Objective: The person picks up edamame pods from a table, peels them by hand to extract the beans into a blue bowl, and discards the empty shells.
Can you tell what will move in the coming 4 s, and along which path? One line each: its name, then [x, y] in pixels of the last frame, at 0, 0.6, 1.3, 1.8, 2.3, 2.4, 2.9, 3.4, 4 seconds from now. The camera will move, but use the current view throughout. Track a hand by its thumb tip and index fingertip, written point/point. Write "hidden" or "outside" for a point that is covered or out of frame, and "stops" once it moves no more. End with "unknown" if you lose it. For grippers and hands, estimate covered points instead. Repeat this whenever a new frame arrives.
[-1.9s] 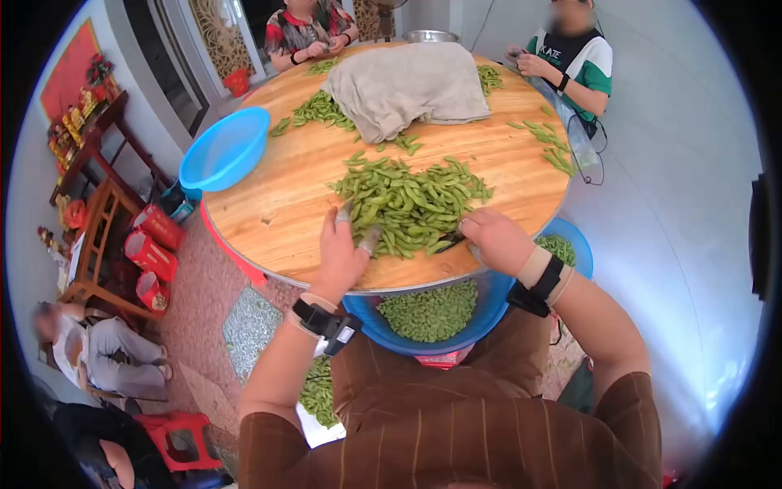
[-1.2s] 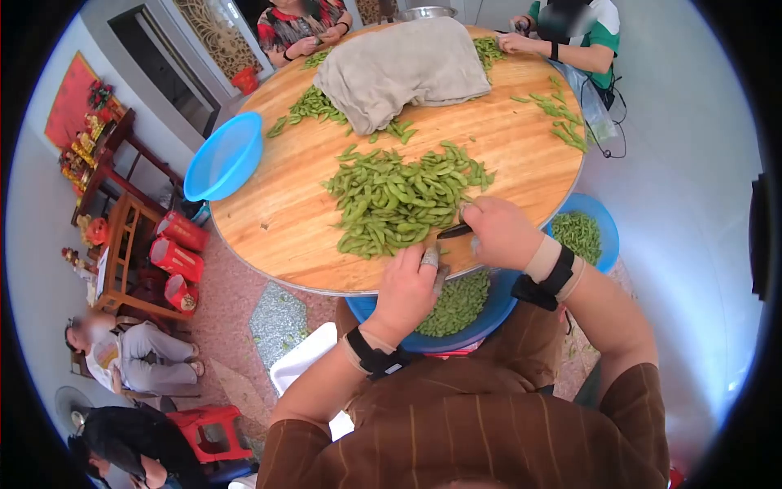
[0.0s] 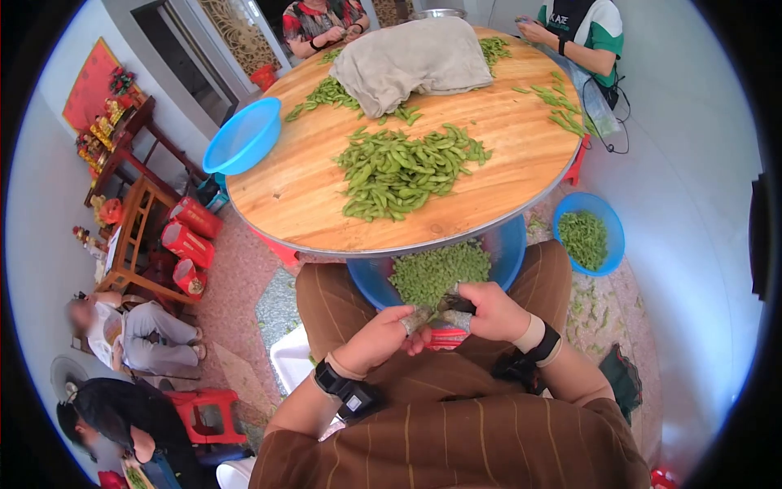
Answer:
small black peeling tool: [459, 302] [451, 286] [443, 283] [455, 271] [445, 276] [448, 275] [446, 271] [451, 280] hidden
green edamame pod: [435, 318] [432, 279] [426, 289] [437, 283] [431, 287] [429, 292] [430, 288] [437, 296] hidden
left hand: [424, 317]/[430, 324] [427, 288]/[431, 284] [424, 290]/[425, 288] [429, 287]/[435, 291] [424, 292]/[434, 294] [420, 288]/[430, 291] [417, 298]/[428, 293] [435, 306]/[434, 294] [319, 297]/[316, 278]
right hand: [448, 316]/[447, 301] [454, 303]/[439, 281] [443, 290]/[431, 284] [444, 281]/[441, 275] [436, 289]/[440, 278] [439, 291]/[441, 290] [445, 285]/[448, 277] [442, 294]/[444, 298] [436, 329]/[437, 319]

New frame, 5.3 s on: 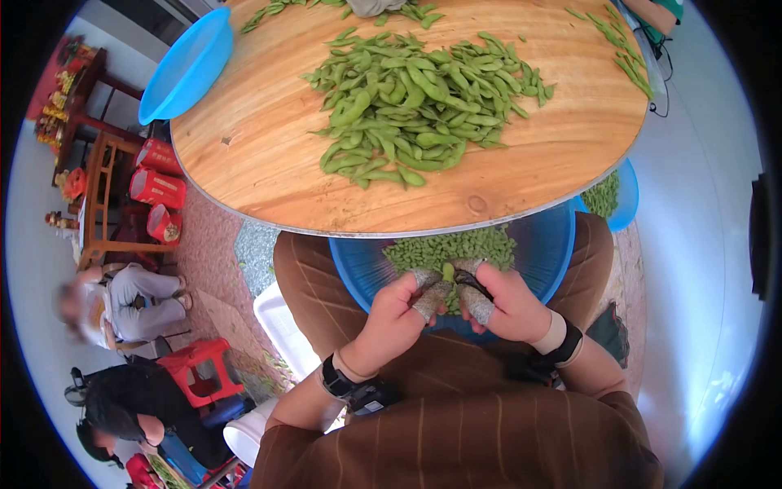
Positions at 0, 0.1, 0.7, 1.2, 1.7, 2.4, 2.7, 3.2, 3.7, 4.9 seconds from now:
small black peeling tool: [472, 282] [473, 283] [473, 276] [473, 270] [485, 266] [480, 283] [464, 302] [461, 294] [478, 278] [461, 275]
green edamame pod: [448, 273] [450, 273] [453, 275] [457, 267] [459, 276] [464, 312] [346, 298] hidden hidden hidden
green edamame pod: [382, 176] [382, 176] [382, 176] [382, 176] [382, 176] [382, 176] [382, 176] [413, 219] [446, 266] [445, 271]
left hand: [435, 295]/[447, 282] [440, 294]/[450, 283] [433, 290]/[442, 275] [429, 292]/[438, 277] [434, 290]/[450, 285] [458, 322]/[466, 323] [336, 320]/[331, 318] [360, 203]/[371, 177] [431, 292]/[437, 265] [434, 292]/[433, 275]
right hand: [467, 302]/[456, 283] [468, 301]/[453, 278] [468, 293]/[447, 270] [470, 282]/[453, 270] [469, 284]/[477, 260] [478, 309]/[467, 302] [465, 313]/[468, 298] [460, 309]/[467, 297] [478, 298]/[458, 274] [458, 287]/[444, 277]

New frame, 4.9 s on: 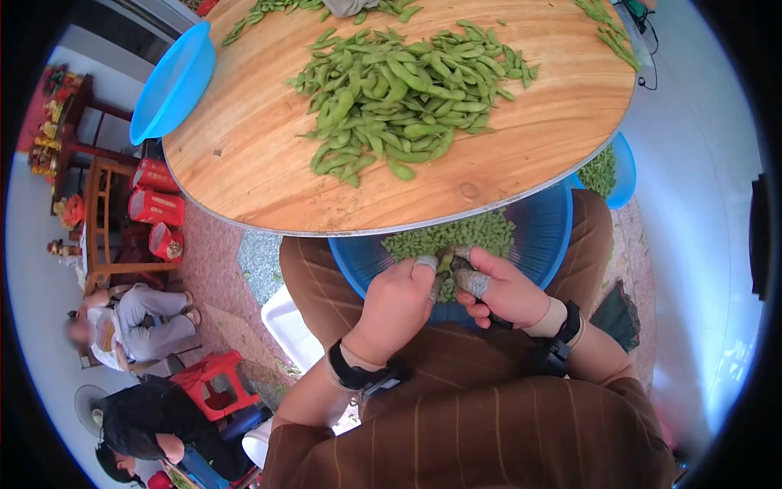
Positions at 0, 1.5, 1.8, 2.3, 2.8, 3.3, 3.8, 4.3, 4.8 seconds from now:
small black peeling tool: [462, 264] [469, 283] [466, 285] [473, 259] [475, 270] [473, 283] [472, 261] [480, 264] [477, 250]
green edamame pod: [445, 262] [305, 328] hidden hidden hidden hidden hidden hidden hidden
green edamame pod: [401, 169] [401, 169] [401, 169] [423, 213] [444, 259] [452, 281] [354, 310] hidden hidden
green edamame pod: hidden hidden hidden hidden [351, 179] [351, 179] [351, 179] [356, 181] [455, 259]
left hand: [436, 284]/[434, 267] [298, 332]/[303, 314] [358, 245]/[360, 225] [401, 241]/[407, 206] [433, 281]/[439, 262] [427, 280]/[442, 275] [352, 321]/[350, 322] [333, 200]/[331, 187] [427, 291]/[428, 271]
right hand: [459, 277]/[444, 267] [474, 292]/[474, 280] [478, 299]/[473, 286] [470, 275]/[475, 270] [476, 291]/[451, 258] [466, 290]/[450, 260] [467, 279]/[464, 266] [475, 280]/[473, 268] [461, 268]/[458, 261]

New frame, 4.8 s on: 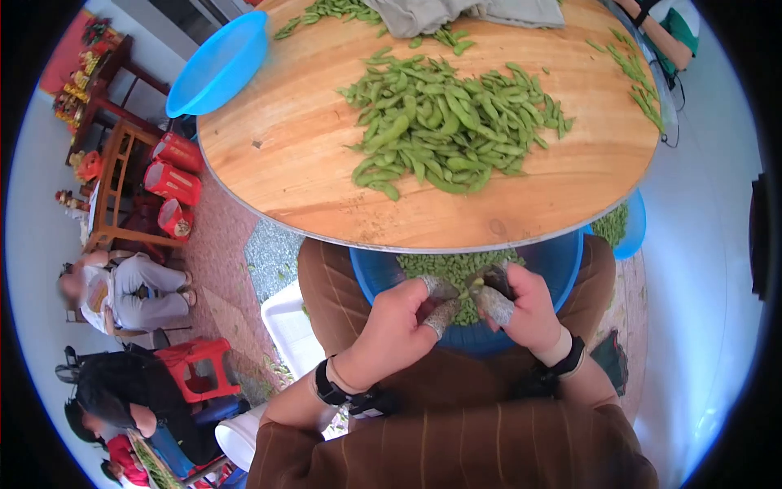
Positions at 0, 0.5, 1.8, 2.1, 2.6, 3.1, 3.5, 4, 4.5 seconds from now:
small black peeling tool: [496, 281] [494, 297] [492, 283] [482, 303] [475, 326] [487, 302] [488, 301] [496, 284] [487, 292]
green edamame pod: [472, 287] [468, 289] [470, 296] [460, 313] [453, 335] [312, 327] hidden hidden hidden
green edamame pod: [386, 189] [386, 189] [386, 189] [386, 189] [386, 189] [386, 189] [388, 191] [425, 250] [455, 300]
left hand: [444, 312]/[447, 294] [450, 314]/[465, 309] [450, 311]/[462, 311] [440, 314]/[449, 311] [444, 348]/[451, 343] [315, 337]/[305, 327] [367, 228]/[367, 214] [436, 284]/[444, 264] [448, 319]/[455, 302]
right hand: [479, 295]/[476, 289] [488, 316]/[476, 288] [490, 298]/[495, 280] [483, 314]/[488, 300] [475, 345]/[477, 328] [478, 316]/[491, 308] [481, 313]/[496, 309] [476, 299]/[477, 298] [471, 306]/[473, 307]

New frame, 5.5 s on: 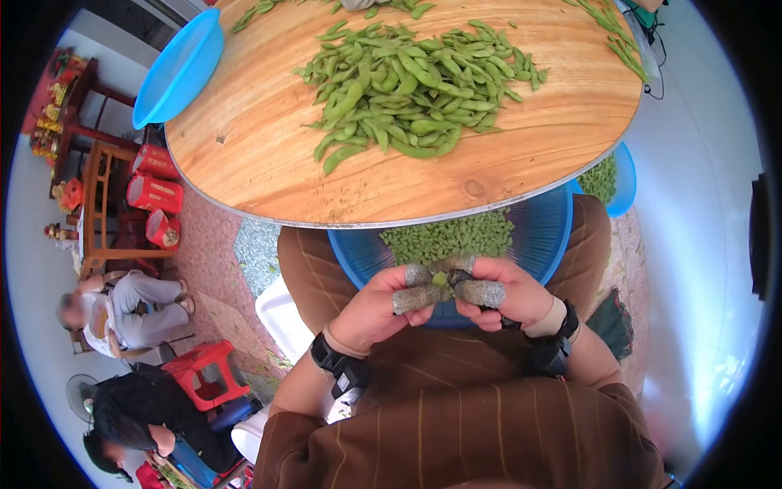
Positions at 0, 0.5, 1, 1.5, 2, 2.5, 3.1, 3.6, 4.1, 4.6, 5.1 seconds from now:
small black peeling tool: [459, 278] [467, 268] [482, 266] [476, 264] [474, 266] [464, 271] [470, 267] [476, 270] [497, 257] [484, 265] [476, 269]
green edamame pod: [440, 280] [444, 270] [454, 281] [437, 277] [469, 303] hidden hidden hidden hidden hidden hidden
green edamame pod: [342, 156] [342, 156] [342, 156] [342, 156] [342, 156] [342, 156] [342, 156] [350, 156] [448, 264] [434, 246] [447, 262]
left hand: [430, 290]/[441, 286] [440, 283]/[432, 276] [449, 293]/[454, 303] [427, 281]/[427, 285] [454, 315]/[458, 323] [283, 314]/[280, 309] [282, 292]/[269, 274] [334, 182]/[332, 158] [438, 276]/[437, 241] [433, 267]/[447, 252] [425, 283]/[436, 271]
right hand: [462, 286]/[437, 274] [463, 282]/[444, 271] [465, 281]/[461, 264] [469, 272]/[482, 262] [466, 291]/[463, 286] [453, 288]/[468, 278] [460, 279]/[476, 275] [466, 284]/[482, 278] [471, 277]/[472, 263] [466, 286]/[473, 264] [472, 289]/[456, 257]

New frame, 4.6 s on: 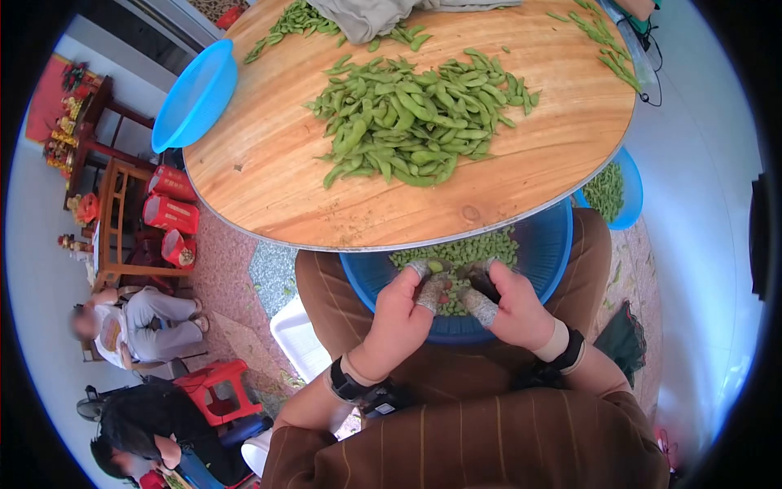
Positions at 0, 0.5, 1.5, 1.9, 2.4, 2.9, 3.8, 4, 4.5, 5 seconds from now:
small black peeling tool: [483, 282] [476, 287] [473, 283] [476, 281] [470, 283] [463, 292] [490, 282] [491, 283] [483, 289] [477, 278]
green edamame pod: [436, 267] [449, 281] [450, 278] [457, 291] [451, 297] hidden hidden hidden hidden hidden
green edamame pod: [338, 171] [338, 171] [338, 171] [338, 171] [338, 171] [338, 171] [466, 271] [465, 274] [466, 293] [452, 279]
left hand: [435, 286]/[447, 272] [428, 301]/[438, 289] [434, 291]/[441, 292] [426, 313]/[450, 302] [425, 314]/[448, 301] [314, 285]/[312, 262] [449, 300]/[459, 274] [447, 300]/[456, 278] [454, 310]/[461, 300] [438, 296]/[452, 301]
right hand: [465, 302]/[472, 282] [472, 306]/[457, 276] [471, 303]/[461, 292] [468, 301]/[477, 283] [465, 301]/[473, 284] [465, 302]/[470, 293] [488, 300]/[469, 272] [487, 300]/[468, 274] [486, 300]/[465, 291] [473, 295]/[457, 286]

